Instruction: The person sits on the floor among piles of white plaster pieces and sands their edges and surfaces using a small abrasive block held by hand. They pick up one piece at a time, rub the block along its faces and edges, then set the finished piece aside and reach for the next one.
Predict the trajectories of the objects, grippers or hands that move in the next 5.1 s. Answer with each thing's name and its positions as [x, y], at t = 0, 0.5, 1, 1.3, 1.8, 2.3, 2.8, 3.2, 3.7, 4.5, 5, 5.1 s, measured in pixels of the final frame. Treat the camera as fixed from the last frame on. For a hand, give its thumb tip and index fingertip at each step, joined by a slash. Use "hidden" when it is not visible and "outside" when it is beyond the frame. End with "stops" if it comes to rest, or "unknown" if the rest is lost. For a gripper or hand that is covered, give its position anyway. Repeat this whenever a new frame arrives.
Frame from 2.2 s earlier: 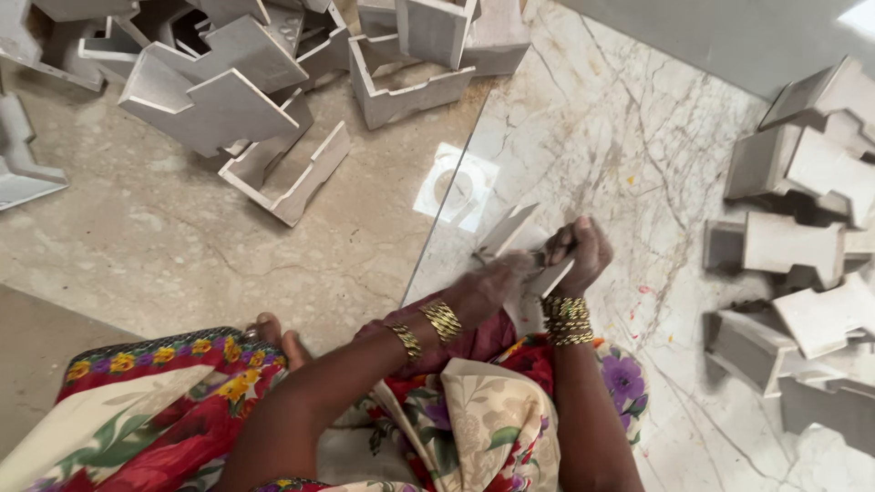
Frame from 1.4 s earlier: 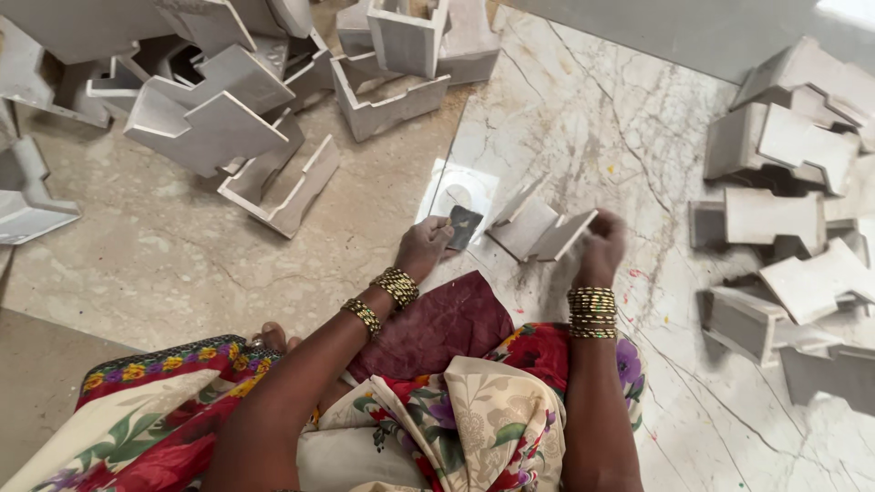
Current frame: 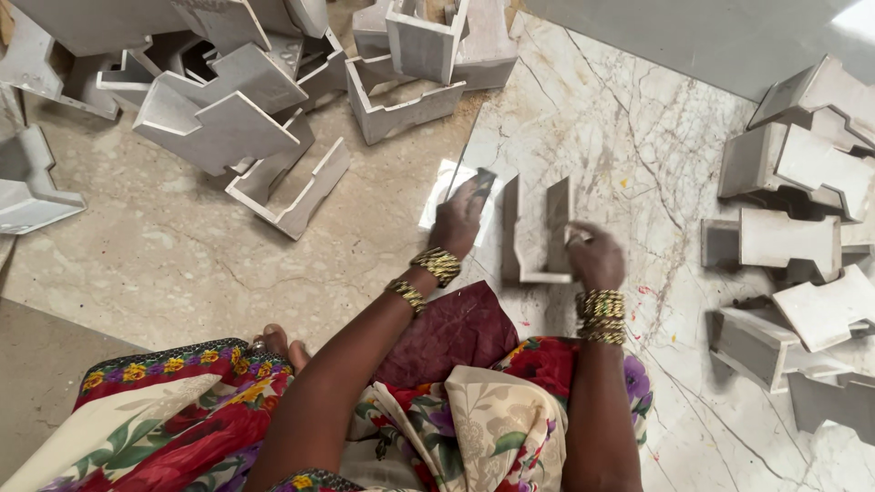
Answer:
white U-shaped plaster piece: [537, 235] [530, 245] [531, 243] [532, 241] [534, 242] [533, 246] [531, 247] [534, 245] [530, 244] stops
small dark abrasive block: [480, 189] [496, 213] [511, 237] [454, 211] [458, 232] [530, 235] [518, 233] [512, 221] [500, 189] [479, 245] [495, 217] [503, 211]
left hand: [479, 192]/[477, 173] [469, 272]/[493, 254] [486, 246]/[510, 231] [439, 230]/[455, 201] [445, 237]/[466, 232] [515, 239]/[513, 228] [501, 227]/[502, 220] [504, 220]/[495, 215] [494, 205]/[501, 194] [480, 250]/[490, 239] [486, 236]/[499, 223] [499, 216]/[503, 205]
right hand: [569, 240]/[566, 231] [551, 224]/[563, 203] [546, 218]/[555, 196] [553, 226]/[567, 205] [556, 220]/[572, 202] [551, 223]/[563, 206] [551, 225]/[563, 206] [553, 224]/[567, 203] [553, 225]/[567, 203] [548, 227]/[560, 208] stops

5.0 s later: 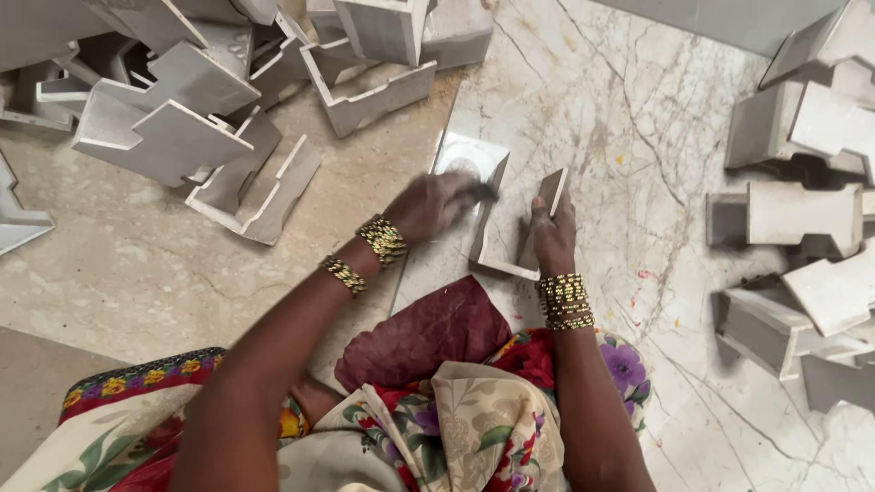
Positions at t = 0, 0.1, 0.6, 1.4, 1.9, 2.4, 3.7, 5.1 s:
white U-shaped plaster piece: [518, 223] [518, 224] [522, 222] [537, 203] [532, 191] [506, 200] [559, 222] [550, 213]
small dark abrasive block: [480, 193] [486, 187] [487, 202] [445, 206] [465, 233] [468, 199] [550, 273] [488, 216]
left hand: [471, 215]/[484, 199] [483, 192]/[486, 179] [470, 207]/[493, 197] [447, 218]/[458, 207] [464, 233]/[483, 222] [455, 210]/[464, 214] [527, 291]/[554, 272] [465, 248]/[487, 207]
right hand: [538, 199]/[554, 175] [539, 197]/[552, 175] [543, 200]/[558, 176] [569, 187]/[584, 166] [515, 251]/[529, 213] [528, 237]/[546, 207] [609, 221]/[573, 202] [592, 212]/[567, 193]

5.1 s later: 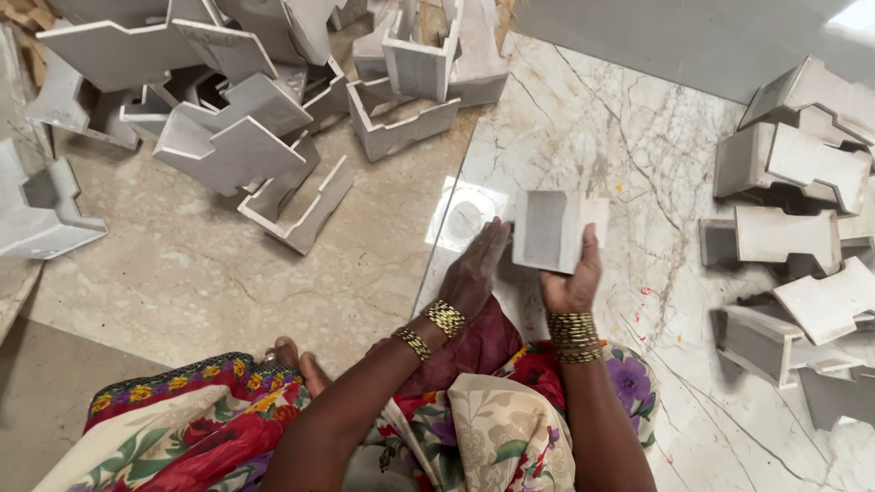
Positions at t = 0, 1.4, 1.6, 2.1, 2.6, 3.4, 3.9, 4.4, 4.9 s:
white U-shaped plaster piece: [558, 231] [584, 219] [587, 225] [561, 205] [554, 202] [569, 196] [592, 195] [573, 200] [554, 214]
small dark abrasive block: [503, 232] [578, 260] [528, 226] [505, 251] [502, 228] [509, 189] [538, 248] [553, 242] [527, 194]
left hand: [482, 261]/[503, 223] [555, 289]/[568, 256] [519, 249]/[526, 218] [488, 260]/[501, 260] [480, 258]/[495, 228] [479, 225]/[495, 187] [493, 266]/[519, 239] [505, 265]/[538, 236] [509, 216]/[528, 190]
right hand: [596, 229]/[573, 214] [614, 220]/[583, 209] [625, 228]/[601, 211] [562, 230]/[564, 219] [547, 248]/[550, 227] [568, 240]/[579, 212] [597, 231]/[603, 210] [581, 233]/[581, 215] [568, 244]/[561, 222]

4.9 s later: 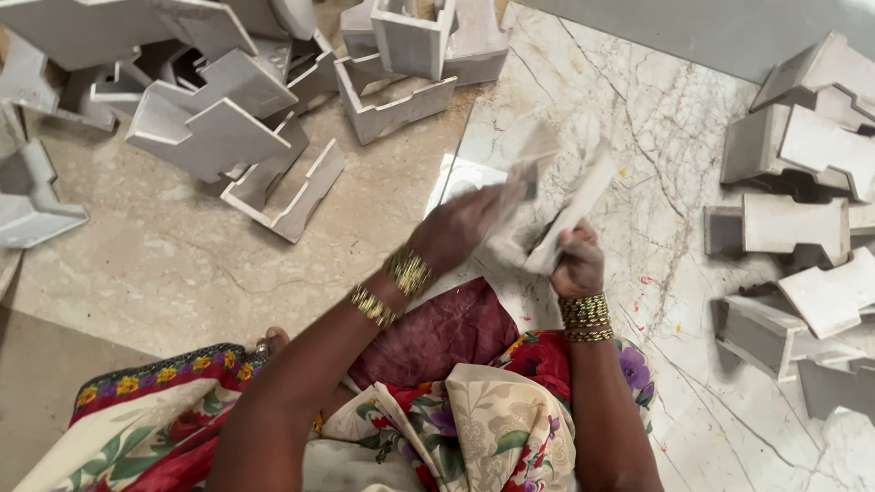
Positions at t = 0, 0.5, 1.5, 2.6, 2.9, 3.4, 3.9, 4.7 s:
white U-shaped plaster piece: [554, 202] [520, 198] [537, 197] [556, 178] [498, 222] [520, 220] [514, 216] [506, 196]
small dark abrasive block: [526, 182] [559, 179] [517, 150] [461, 202] [450, 207] [543, 224] [514, 209] [478, 190]
left hand: [507, 205]/[527, 178] [513, 211]/[556, 182] [481, 184]/[521, 149] [426, 210]/[438, 199] [431, 204]/[432, 195] [493, 223]/[484, 205] [487, 243]/[498, 224] [508, 237]/[468, 168]
right hand: [568, 234]/[561, 210] [540, 241]/[542, 232] [512, 232]/[532, 244] [535, 222]/[546, 233] [500, 255]/[496, 247] [566, 245]/[569, 237] [501, 258]/[502, 240] [472, 226]/[467, 191]

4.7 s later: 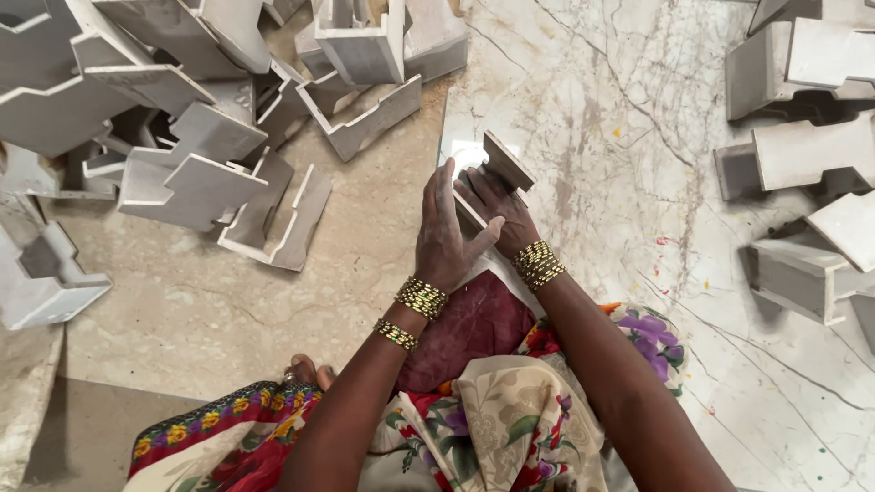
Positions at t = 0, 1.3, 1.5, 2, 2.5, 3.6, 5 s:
white U-shaped plaster piece: [492, 180] [476, 204] [470, 200] [460, 197] [452, 196] [463, 186] [464, 205]
small dark abrasive block: [470, 178] [545, 212] [542, 197] [548, 196] [566, 182] [595, 184] [530, 189]
left hand: [503, 222]/[447, 161] [526, 262]/[503, 195] [514, 246]/[509, 184] [501, 238]/[500, 182] [452, 188]/[440, 197] [475, 232]/[469, 216] [478, 251]/[473, 234]
right hand: [471, 215]/[459, 181] [545, 217]/[547, 203] [552, 206]/[547, 195] [558, 201]/[556, 183] [577, 188]/[577, 183] [594, 185]/[594, 197] [545, 191]/[542, 175]

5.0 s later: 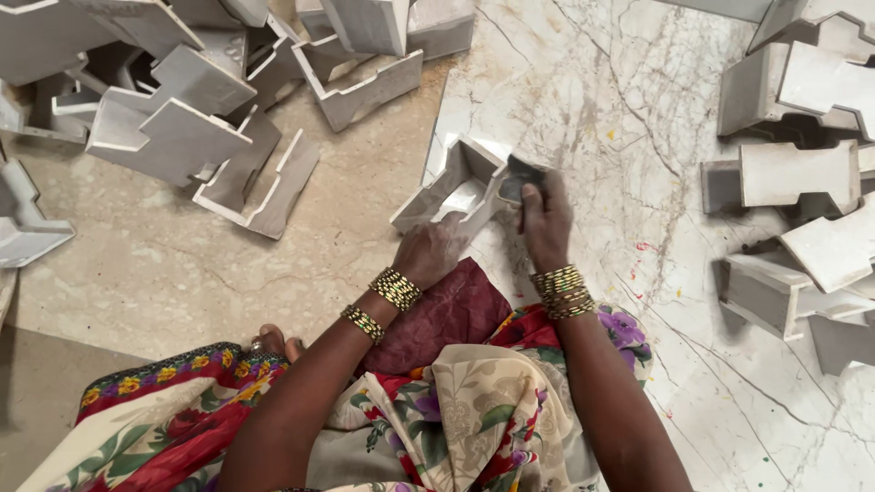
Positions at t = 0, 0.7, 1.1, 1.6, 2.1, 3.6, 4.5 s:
white U-shaped plaster piece: [454, 189] [460, 188] [478, 190] [499, 212] [496, 210] [462, 201] [437, 175]
small dark abrasive block: [521, 179] [498, 222] [540, 182] [512, 188] [490, 213] [540, 186] [562, 180]
left hand: [463, 236]/[459, 219] [474, 227]/[469, 208] [447, 180]/[427, 168] [497, 260]/[461, 195] [487, 260]/[454, 175] [450, 189]/[456, 194] [472, 206]/[469, 173]
right hand: [536, 183]/[534, 166] [506, 220]/[501, 207] [541, 192]/[535, 178] [532, 202]/[525, 182] [513, 217]/[494, 205] [544, 184]/[544, 180] [571, 173]/[565, 184]

